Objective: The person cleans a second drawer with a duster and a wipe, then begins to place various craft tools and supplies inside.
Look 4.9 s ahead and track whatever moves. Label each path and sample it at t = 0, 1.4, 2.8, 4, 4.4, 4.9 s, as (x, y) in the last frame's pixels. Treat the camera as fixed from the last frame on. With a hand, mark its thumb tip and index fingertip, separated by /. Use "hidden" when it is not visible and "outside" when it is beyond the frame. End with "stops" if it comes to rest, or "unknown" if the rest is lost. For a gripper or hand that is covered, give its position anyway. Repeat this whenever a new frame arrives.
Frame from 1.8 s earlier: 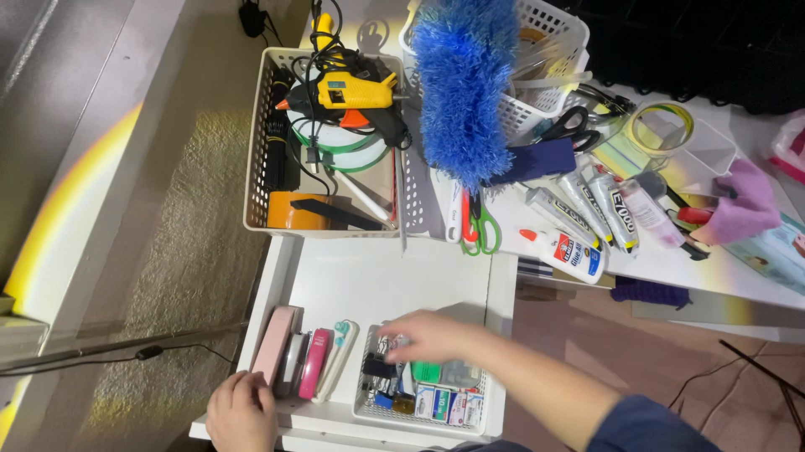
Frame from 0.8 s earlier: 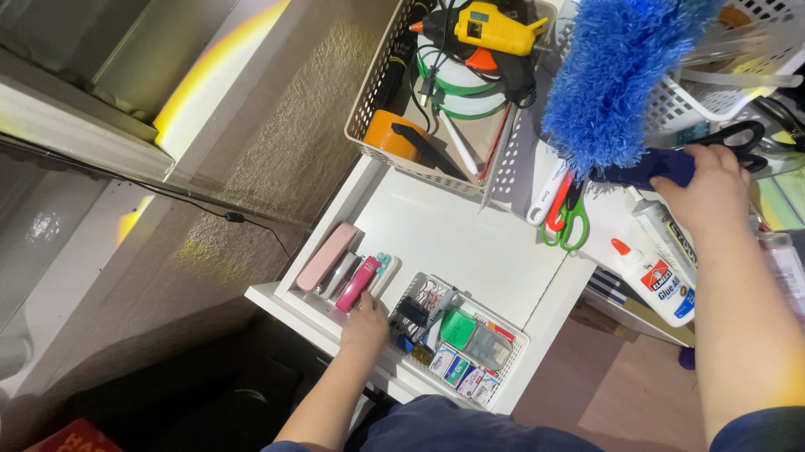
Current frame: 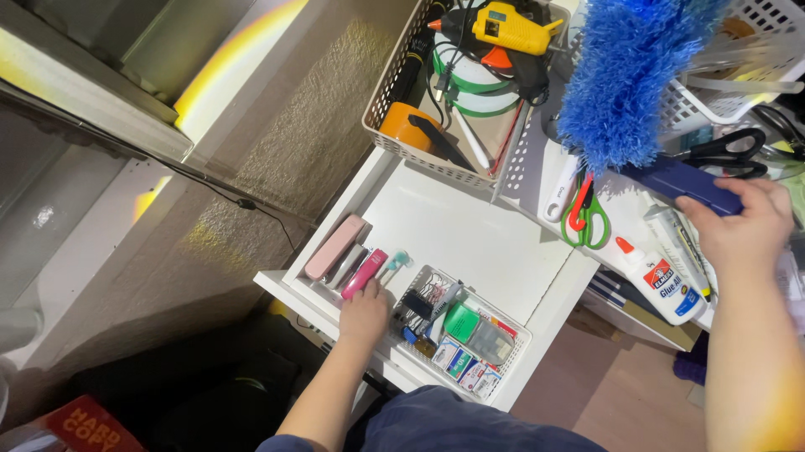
navy blue case: (683, 186) (388, 281) (399, 278) stops
left hand: (380, 315)/(383, 299) (381, 324)/(376, 311) (384, 323)/(380, 310) (385, 322)/(383, 311) (387, 327)/(386, 317) (385, 330)/(386, 322)
right hand: (687, 206)/(724, 186) (390, 263)/(408, 258) (539, 281)/(535, 272) (504, 386)/(504, 371) (498, 400)/(500, 393) (496, 403)/(498, 389)

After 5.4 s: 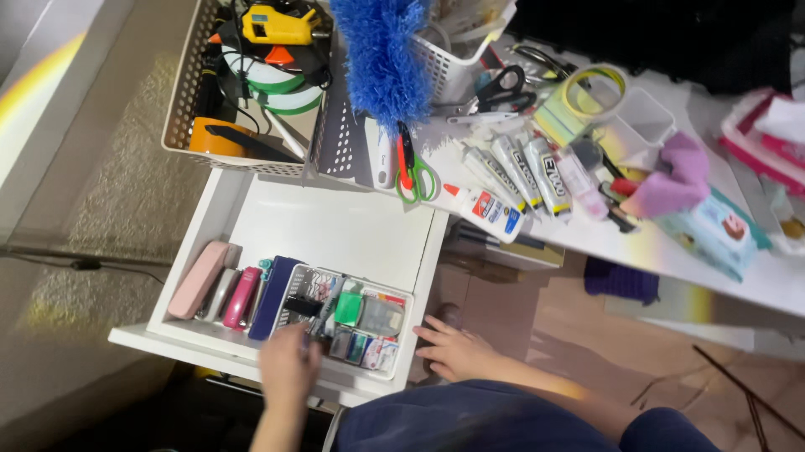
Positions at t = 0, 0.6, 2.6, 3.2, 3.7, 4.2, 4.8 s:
long white plastic tray: (784, 213) (784, 213) (613, 257) (471, 355) (379, 341) (363, 343) (463, 302)
pink tissue pack: (770, 136) (770, 136) (531, 217) (366, 350) (367, 205) outside outside
pale green cloth: hidden hidden hidden hidden (376, 287) outside (796, 208)
yellow correction tape: (792, 229) (792, 229) (792, 229) (792, 229) (792, 229) (792, 229) (507, 268)
left hand: (315, 350)/(314, 333) (429, 380)/(432, 371) (586, 265)/(566, 242) (441, 358)/(435, 347) (393, 377)/(375, 349) (382, 372)/(352, 339) (501, 329)/(484, 308)
right hand: (434, 371)/(419, 360) (518, 329)/(508, 320) (669, 310)/(666, 304) (470, 362)/(425, 336) (459, 276)/(451, 255) outside (540, 296)/(546, 281)

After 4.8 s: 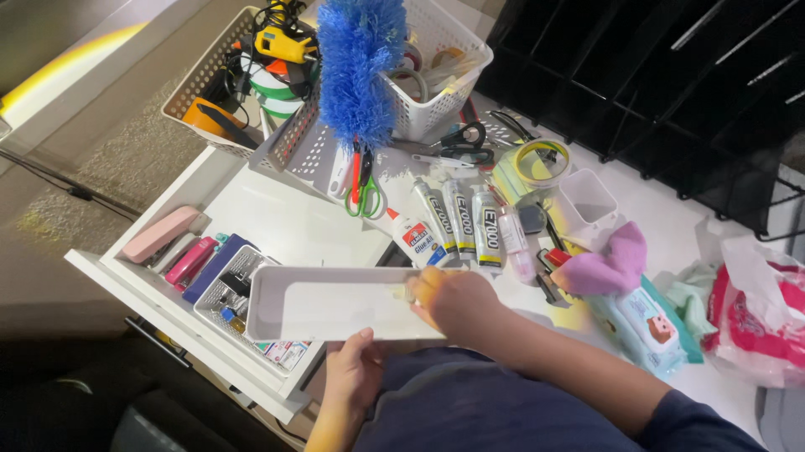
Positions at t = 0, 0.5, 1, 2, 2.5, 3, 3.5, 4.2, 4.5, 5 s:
long white plastic tray: (350, 304) (343, 320) (339, 338) (333, 340) (321, 353) (290, 335) (233, 305) (248, 288) (235, 283) (208, 311)
yellow correction tape: (415, 291) (552, 226) (556, 220) hidden hidden hidden hidden hidden hidden hidden
purple cloth: (608, 265) (608, 265) (608, 265) (651, 237) (634, 247) stops
metal tweezers: (440, 159) (440, 159) (440, 159) (440, 159) (440, 159) (429, 163) (417, 167) (238, 269) (175, 285) (153, 315)
left hand: (372, 336)/(369, 316) (358, 345)/(338, 326) (358, 358)/(336, 334) (352, 361)/(334, 339) (341, 375)/(326, 352) (300, 355)/(285, 341) (200, 328)/(219, 306) (213, 301)/(230, 282) (209, 298)/(235, 273) (165, 338)/(200, 308)
right hand: (416, 315)/(425, 302) (541, 243)/(547, 233) (551, 252)/(549, 229) (675, 245)/(675, 237) (512, 268)/(507, 262) (427, 180)/(429, 183) (442, 178)/(441, 171) (276, 272)/(269, 244) (241, 306)/(229, 283) (358, 138)/(383, 98)

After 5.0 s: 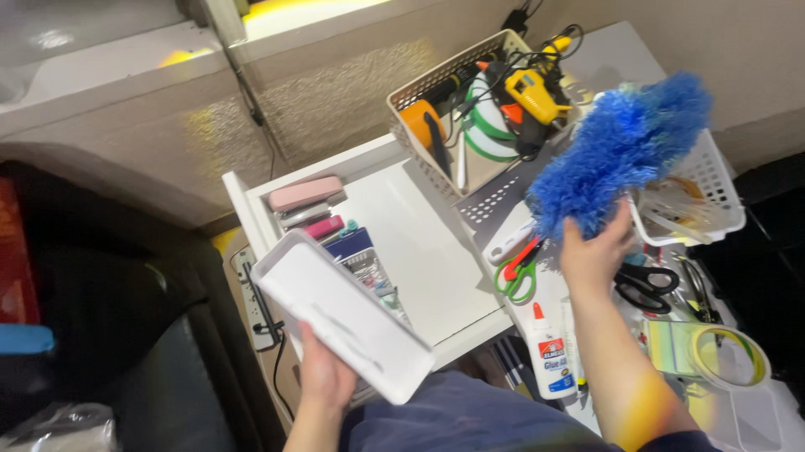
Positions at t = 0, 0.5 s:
long white plastic tray: (342, 315) (309, 331)
blue fluffy duster: (616, 151) (579, 133)
left hand: (302, 328)/(331, 302) (266, 354)/(298, 322)
right hand: (569, 228)/(625, 209) (557, 240)/(557, 242)

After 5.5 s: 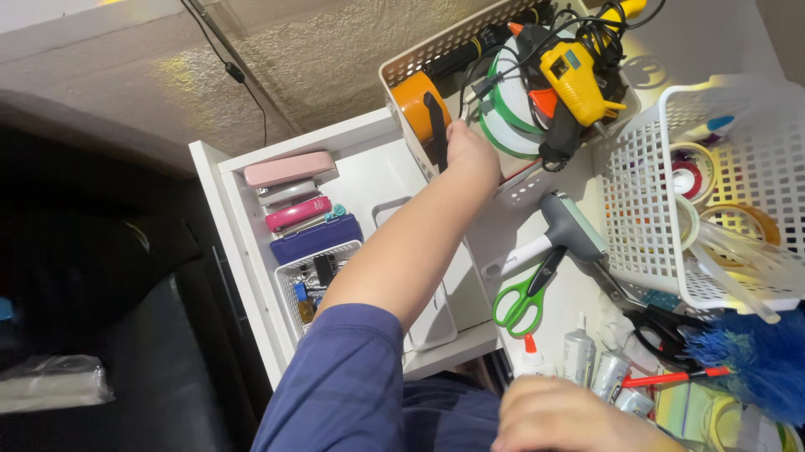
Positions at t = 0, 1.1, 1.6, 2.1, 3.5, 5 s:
long white plastic tray: (421, 282) (421, 282) (421, 282) (421, 282) (402, 277) (388, 296)
white pen-shaped craft knife: hidden (353, 305) (358, 352) (383, 303) (368, 265) (368, 265)
left hand: (481, 181)/(472, 182) (366, 309)/(373, 296) (397, 357)/(405, 347) (386, 378)/(378, 350) (332, 399)/(331, 385) (332, 357)/(333, 338)
right hand: outside (517, 381)/(505, 361) (478, 369)/(478, 354) (408, 316)/(418, 317) (430, 303)/(438, 288) (389, 327)/(430, 294)

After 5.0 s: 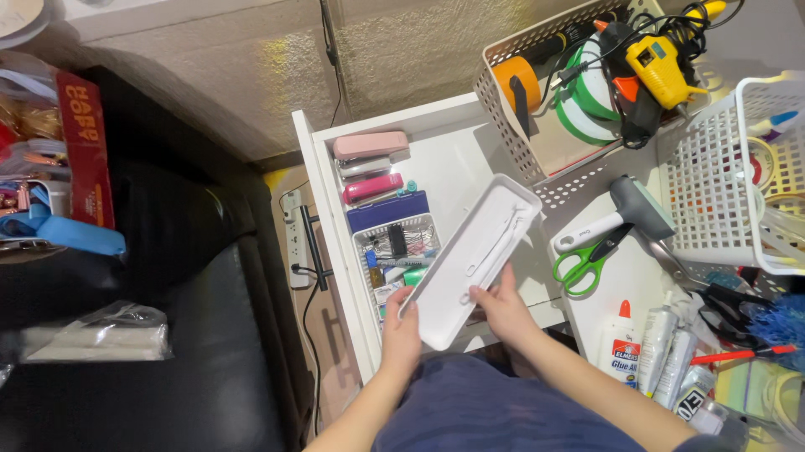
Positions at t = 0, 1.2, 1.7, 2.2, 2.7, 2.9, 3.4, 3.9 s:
left hand: (414, 315)/(415, 299) (436, 299)/(445, 275) (438, 299)/(449, 265) (440, 296)/(453, 272) (450, 287)/(449, 255) (447, 273)/(437, 234) (441, 287)/(435, 264) (429, 362)/(434, 341)
right hand: (472, 288)/(506, 264) (462, 266)/(491, 236) (467, 267)/(494, 236) (468, 274)/(490, 251) (485, 282)/(493, 271) (488, 280)/(496, 257) (481, 275)/(471, 261) (489, 285)/(471, 261)

